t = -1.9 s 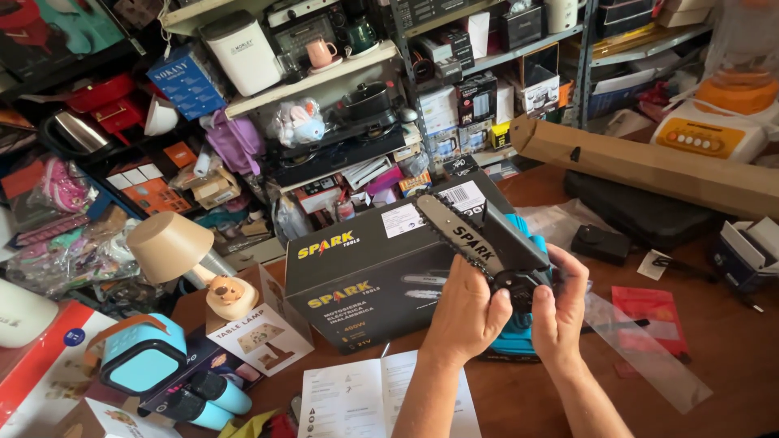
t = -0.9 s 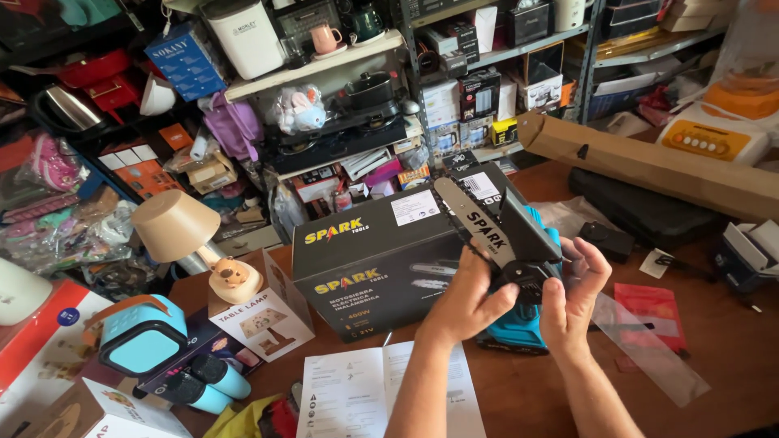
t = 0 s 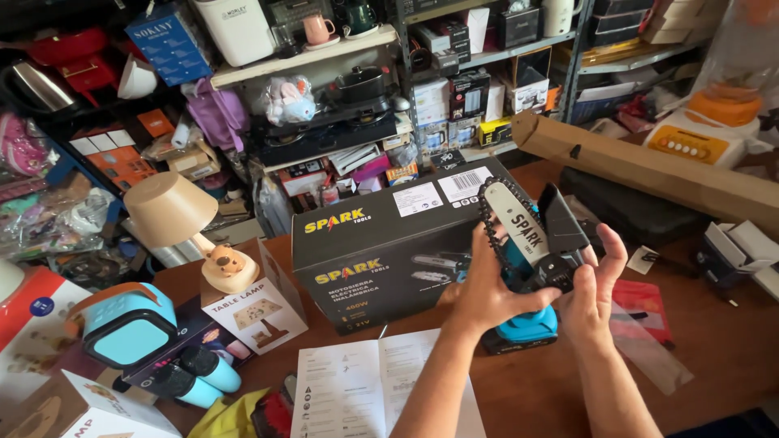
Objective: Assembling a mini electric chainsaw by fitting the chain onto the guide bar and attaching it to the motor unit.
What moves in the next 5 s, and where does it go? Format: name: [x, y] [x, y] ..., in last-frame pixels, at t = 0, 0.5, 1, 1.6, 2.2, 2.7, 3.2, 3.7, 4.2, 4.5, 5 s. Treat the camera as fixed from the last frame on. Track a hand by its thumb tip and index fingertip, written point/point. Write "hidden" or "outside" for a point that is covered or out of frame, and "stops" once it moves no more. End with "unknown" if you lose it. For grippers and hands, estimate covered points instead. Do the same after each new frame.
teal chainsaw motor unit: [529, 282] [528, 280] [530, 272] [528, 265] [519, 273] [523, 283] [527, 292] [523, 280] [524, 282] [527, 284] [533, 286]
silver SPARK guide bar: [519, 223] [515, 220] [523, 220] [532, 220] [544, 224] [525, 235] [513, 239] [510, 221] [493, 234] [498, 245] [497, 249]
black saw chain: [492, 229] [490, 227] [496, 228] [511, 227] [525, 228] [499, 246] [489, 253] [490, 235] [483, 249] [487, 258] [486, 265]
left hand: [558, 300]/[517, 227] [557, 283]/[514, 216] [562, 280]/[509, 205] [548, 273]/[538, 222] [545, 294]/[516, 227] [556, 298]/[511, 232] [554, 296]/[524, 233] [556, 292]/[511, 219] [555, 287]/[517, 218] [555, 289]/[521, 221] [560, 292]/[539, 230]
right hand: [586, 268]/[604, 229] [585, 265]/[601, 230] [581, 283]/[653, 219] [517, 244]/[579, 211] [519, 249]/[570, 241] [600, 274]/[627, 243] [552, 270]/[570, 235] [531, 230]/[527, 207] [523, 240]/[514, 220] [547, 236]/[511, 229] [569, 260]/[558, 226]

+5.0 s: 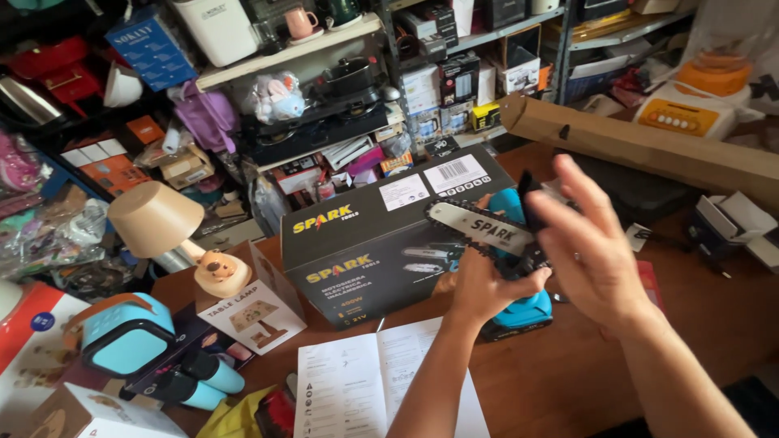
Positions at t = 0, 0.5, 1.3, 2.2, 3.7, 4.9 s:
teal chainsaw motor unit: [517, 262] [504, 250] [505, 247] [521, 259] [505, 245] [501, 247]
silver SPARK guide bar: [481, 227] [473, 221] [475, 219] [469, 229] [474, 202] [467, 198]
black saw chain: [470, 245] [462, 237] [466, 236] [457, 252] [469, 225] [460, 221]
black round side cover: [533, 258] hidden hidden [543, 254] [525, 228] [520, 231]
left hand: [545, 266]/[521, 205] [534, 262]/[490, 190] [527, 259]/[475, 193] [549, 272]/[500, 207] [454, 186]/[448, 178] [435, 172]/[434, 168]
right hand: [551, 233]/[537, 199] [466, 251]/[488, 200] [472, 241]/[494, 199] [564, 281]/[556, 253] [523, 237]/[528, 196] [523, 242]/[528, 197]

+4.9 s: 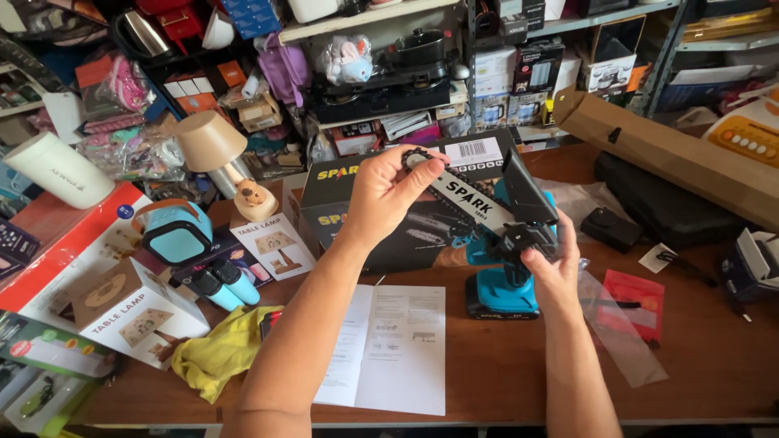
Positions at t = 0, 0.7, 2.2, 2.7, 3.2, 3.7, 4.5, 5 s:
silver SPARK guide bar: [463, 195] [453, 197] [447, 198] [448, 198] [450, 198] [450, 203] stops
black saw chain: [450, 215] [442, 219] [432, 230] [437, 231] [444, 228] [449, 222] stops
black round side cover: [528, 241] [525, 240] [459, 335] [464, 345] stops
left hand: [435, 162]/[437, 159] [428, 172]/[429, 167] [414, 169]/[421, 163] [415, 164]/[419, 158] [417, 165]/[420, 162] [412, 171]/[415, 165] [413, 174]/[416, 170] [411, 177]/[415, 172]
right hand: [529, 253]/[551, 208] [526, 251]/[557, 206] [457, 357]/[458, 310] [501, 253]/[511, 257] [502, 256]/[510, 267] [521, 255]/[526, 260] [524, 250]/[537, 258] [526, 254]/[556, 223]

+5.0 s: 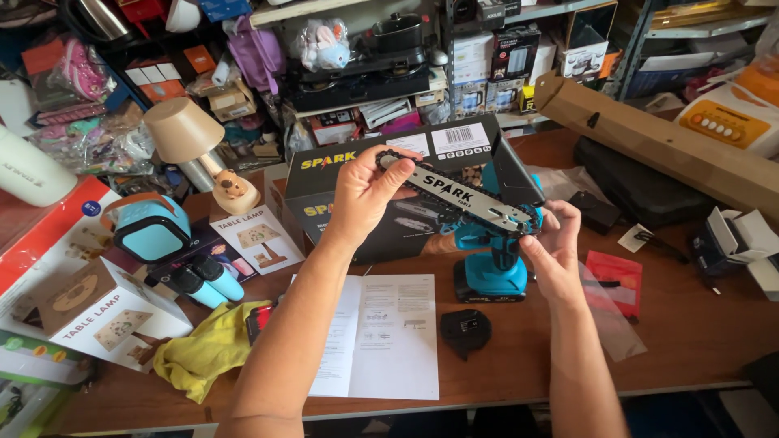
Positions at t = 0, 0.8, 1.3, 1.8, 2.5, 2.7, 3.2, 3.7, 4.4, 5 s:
teal chainsaw motor unit: [499, 243] [491, 241] [484, 243] [474, 240] stops
silver SPARK guide bar: [453, 191] [442, 193] stops
black saw chain: [450, 207] [439, 210] stops
left hand: [410, 162]/[414, 157] [398, 162]/[402, 157] [397, 158]/[401, 153] [396, 156]/[400, 150] [397, 167]/[402, 161] [395, 170]/[402, 164] [396, 169]/[401, 165] [396, 168]/[401, 163] [396, 167]/[402, 162] [395, 161]/[400, 157]
right hand: [523, 237]/[552, 206] [537, 238]/[540, 201] [489, 253]/[543, 171] [474, 234]/[535, 174] [485, 230]/[533, 182] [486, 232]/[532, 183] [486, 235]/[529, 181] [486, 237]/[529, 181] [492, 232]/[531, 179] [497, 242]/[530, 179]

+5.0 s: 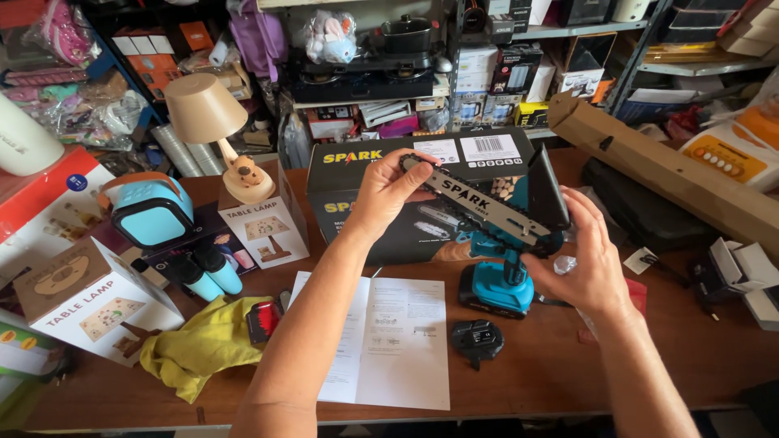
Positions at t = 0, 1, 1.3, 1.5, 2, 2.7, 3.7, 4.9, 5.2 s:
silver SPARK guide bar: [471, 200] [470, 199] [472, 199] [473, 198] [473, 195] [477, 185] [490, 181] [489, 174] [492, 170]
black saw chain: [465, 218] [463, 218] [465, 218] [466, 218] [464, 215] [464, 201] [471, 195] [472, 187] [473, 181]
left hand: [430, 166]/[434, 163] [429, 167]/[432, 163] [431, 172]/[438, 165] [432, 169]/[438, 162] [432, 164]/[440, 159] [446, 147]/[453, 145] [480, 137]/[478, 131] [480, 127]/[480, 118] [488, 120]/[488, 112]
right hand: [525, 256]/[568, 197] [552, 235]/[565, 196] [555, 233]/[559, 205] [565, 226]/[566, 184] [559, 218]/[555, 187] [557, 220]/[554, 188] [522, 256]/[550, 188] [519, 252]/[557, 196] [514, 264]/[557, 195]

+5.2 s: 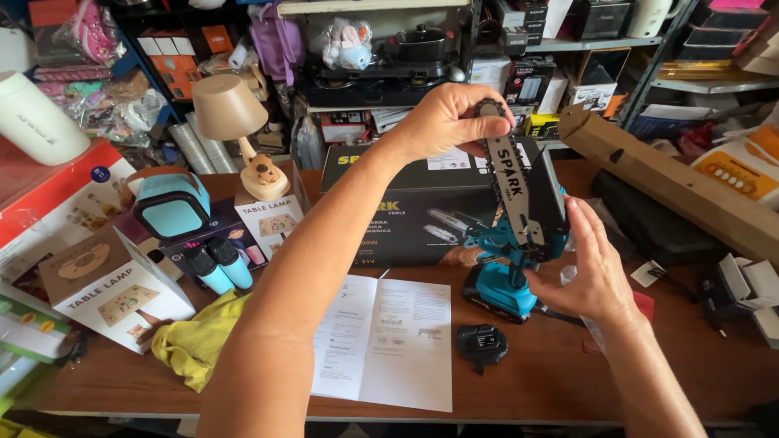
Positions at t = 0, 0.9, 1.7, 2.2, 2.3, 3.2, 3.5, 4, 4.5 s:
teal chainsaw motor unit: [514, 252] [517, 256] [533, 254] stops
silver SPARK guide bar: [511, 174] [533, 190] [510, 198] [507, 222] [505, 224] [414, 297] [396, 304] [411, 306] [413, 296]
black saw chain: [492, 185] [507, 200] [486, 226] [493, 249] [493, 254] [417, 318] [423, 335] [424, 332] [404, 313]
left hand: [510, 125]/[509, 117] [539, 144]/[532, 141] [485, 155]/[480, 150] [460, 194]/[459, 186] [456, 196]/[455, 190] [385, 251]/[382, 246] [382, 261]/[375, 257] [396, 269]/[390, 256] [406, 279]/[403, 266]
right hand: [528, 269]/[575, 202] [541, 263]/[575, 201] [553, 258]/[574, 249] [584, 255]/[592, 252] [588, 256]/[594, 252] [478, 335]/[477, 317] [455, 358]/[457, 343] [454, 354]/[454, 330] [416, 311]/[423, 300]

